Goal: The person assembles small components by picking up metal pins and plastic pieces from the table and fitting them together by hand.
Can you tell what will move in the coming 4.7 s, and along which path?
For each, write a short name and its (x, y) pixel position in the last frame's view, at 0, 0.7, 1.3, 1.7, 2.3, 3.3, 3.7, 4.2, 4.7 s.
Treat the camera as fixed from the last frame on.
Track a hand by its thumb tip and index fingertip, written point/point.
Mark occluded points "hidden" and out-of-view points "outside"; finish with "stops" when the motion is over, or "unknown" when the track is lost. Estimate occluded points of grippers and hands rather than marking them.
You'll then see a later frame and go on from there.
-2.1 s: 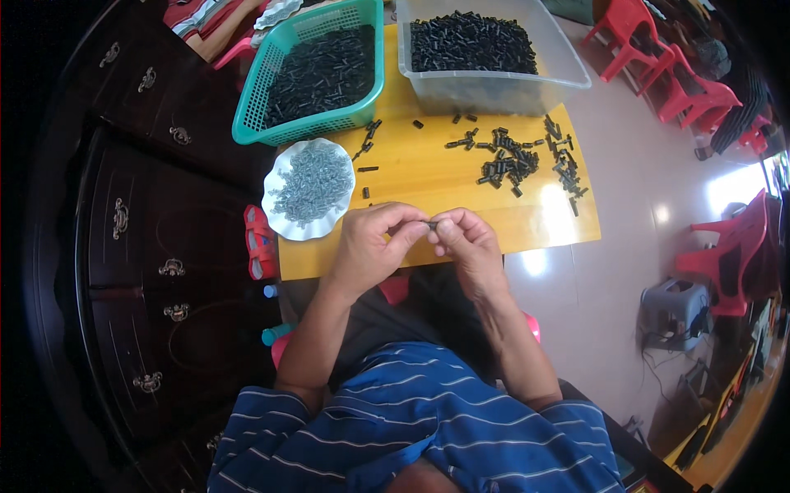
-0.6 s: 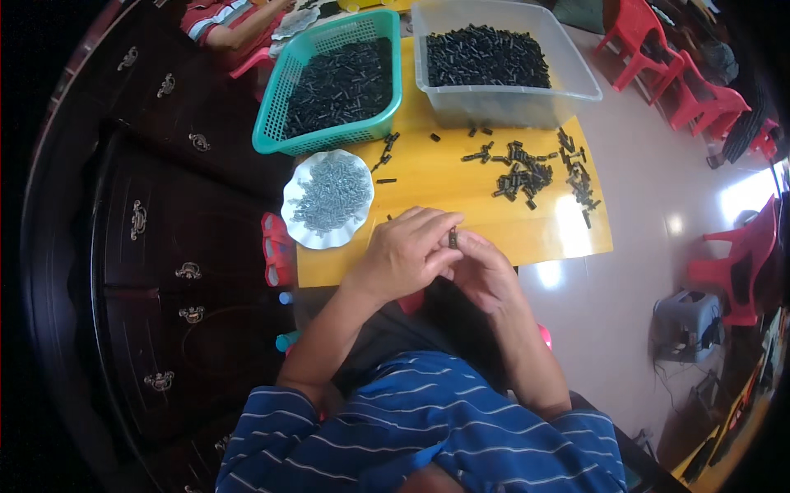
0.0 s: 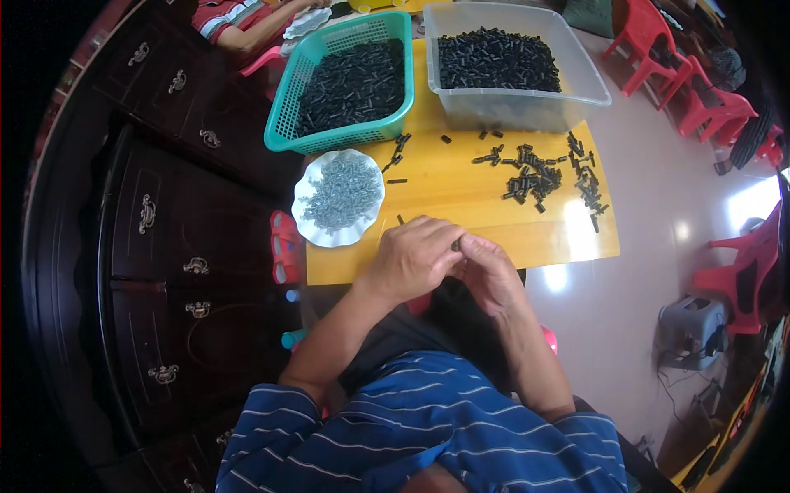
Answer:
left hand: (453, 249)/(459, 231) (372, 157)/(375, 147) (390, 223)/(389, 207) (356, 230)/(352, 221) (349, 233)/(346, 224) (390, 232)/(389, 228) (426, 234)/(423, 232) (379, 227)/(376, 226) (376, 227)/(377, 214)
right hand: (470, 234)/(448, 240) (444, 248)/(431, 249) (445, 248)/(435, 245) unknown

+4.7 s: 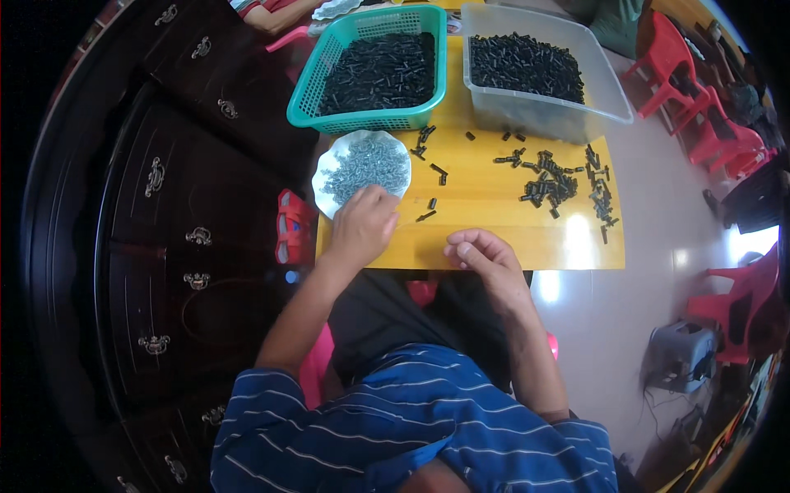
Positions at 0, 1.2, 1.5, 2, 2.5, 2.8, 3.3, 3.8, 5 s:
left hand: (392, 214)/(396, 201) (426, 200)/(430, 193) (425, 208)/(432, 202) (432, 202)/(429, 201) (437, 201)/(435, 195) (439, 197)/(438, 194) (457, 197)/(457, 194) (464, 191)/(468, 187) (468, 189)/(468, 186)

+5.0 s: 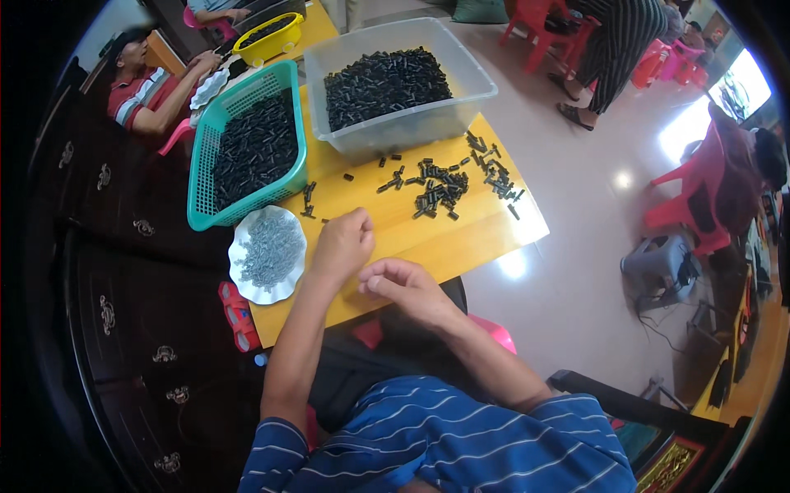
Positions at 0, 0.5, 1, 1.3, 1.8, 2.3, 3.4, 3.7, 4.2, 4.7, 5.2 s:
small black plastic sleeve: hidden (369, 221) (376, 223) (391, 246) (388, 252) (386, 256) (393, 256) (389, 258) (387, 259) (368, 264) (369, 277)
left hand: (365, 227)/(364, 225) (366, 223)/(365, 211) (375, 225)/(375, 214) (385, 250)/(390, 237) (378, 251)/(374, 239) (375, 250)/(378, 231) (404, 169)/(400, 167) (400, 169)/(394, 170) (395, 185)/(394, 183) (359, 262)/(358, 256) (360, 277)/(359, 272)
right hand: (370, 278)/(360, 275) (372, 277)/(362, 276) (382, 263)/(371, 264) (398, 242)/(386, 244) (396, 248)/(392, 249) (393, 251)/(388, 246) (403, 246)/(392, 248) (400, 249)/(390, 250) (398, 250)/(387, 250) (380, 257)/(373, 260) (376, 271)/(373, 274)

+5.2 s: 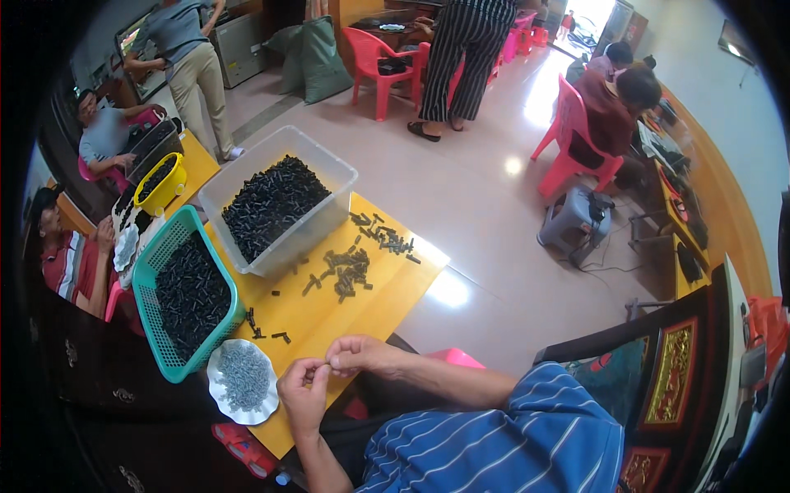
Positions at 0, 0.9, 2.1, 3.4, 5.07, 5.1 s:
small black plastic sleeve: (328, 362) (319, 370) (313, 373) (326, 363) (331, 355) (330, 355)
left hand: (322, 365)/(319, 362) (311, 372)/(308, 369) (307, 373)/(305, 374) (316, 362)/(315, 363) (333, 358)/(323, 341) (332, 358)/(323, 341)
right hand: (331, 355)/(331, 359) (321, 359)/(320, 370) (319, 364)/(311, 366) (329, 362)/(325, 361) (332, 344)/(323, 355) (331, 343)/(323, 354)

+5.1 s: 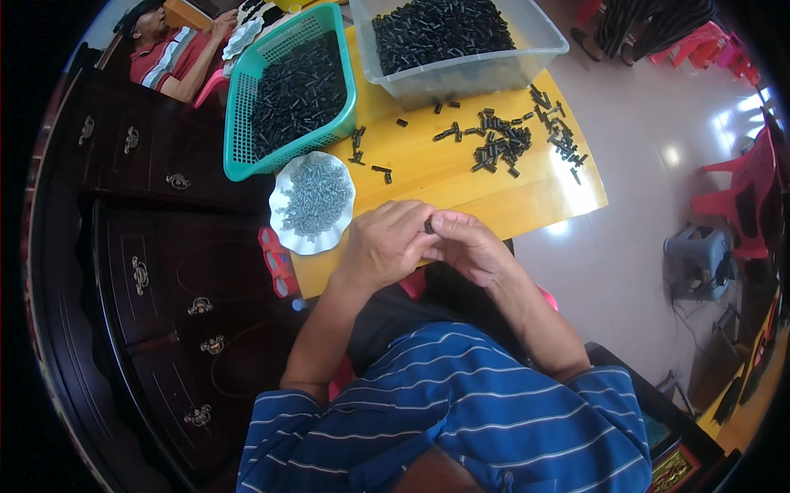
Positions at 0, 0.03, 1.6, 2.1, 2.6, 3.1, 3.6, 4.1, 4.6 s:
left hand: (428, 231)/(429, 207) (428, 230)/(429, 207) (489, 132)/(489, 131) (492, 132)/(488, 132) (487, 131)/(480, 129) (452, 181)/(449, 179) (424, 202)/(422, 200) (422, 204)/(423, 203) (424, 210)/(421, 202)
right hand: (437, 214)/(419, 221) (437, 214)/(419, 220) (408, 242)/(408, 253) (407, 242)/(405, 247) (403, 239)/(399, 246) (463, 185)/(448, 190) (451, 203)/(446, 203) (448, 208)/(439, 203) (443, 209)/(438, 205)

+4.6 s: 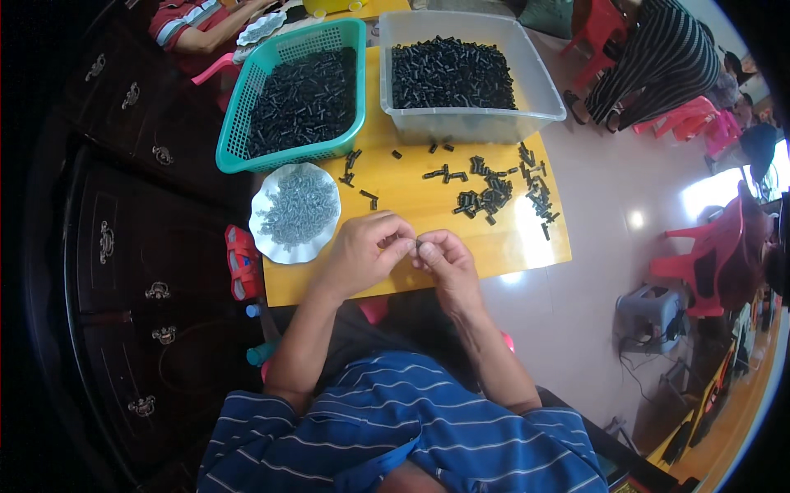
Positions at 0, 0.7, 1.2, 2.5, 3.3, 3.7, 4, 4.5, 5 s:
small black plastic sleeve: (417, 244) (416, 258) (415, 252) (382, 287) (364, 313) (365, 306) (369, 306) hidden hidden
left hand: (407, 240)/(406, 233) (456, 199)/(455, 188) (451, 193)/(447, 190) (367, 285)/(370, 279) (354, 314)/(360, 295) (366, 320)/(361, 291) (369, 312)/(365, 297) (370, 310)/(370, 294) (321, 243)/(323, 234)
right hand: (424, 243)/(419, 238) (431, 252)/(420, 250) (427, 249)/(417, 247) (393, 281)/(391, 281) (375, 308)/(368, 309) (375, 302)/(366, 300) (378, 296)/(368, 298) (375, 291)/(367, 290) (361, 303)/(351, 306)

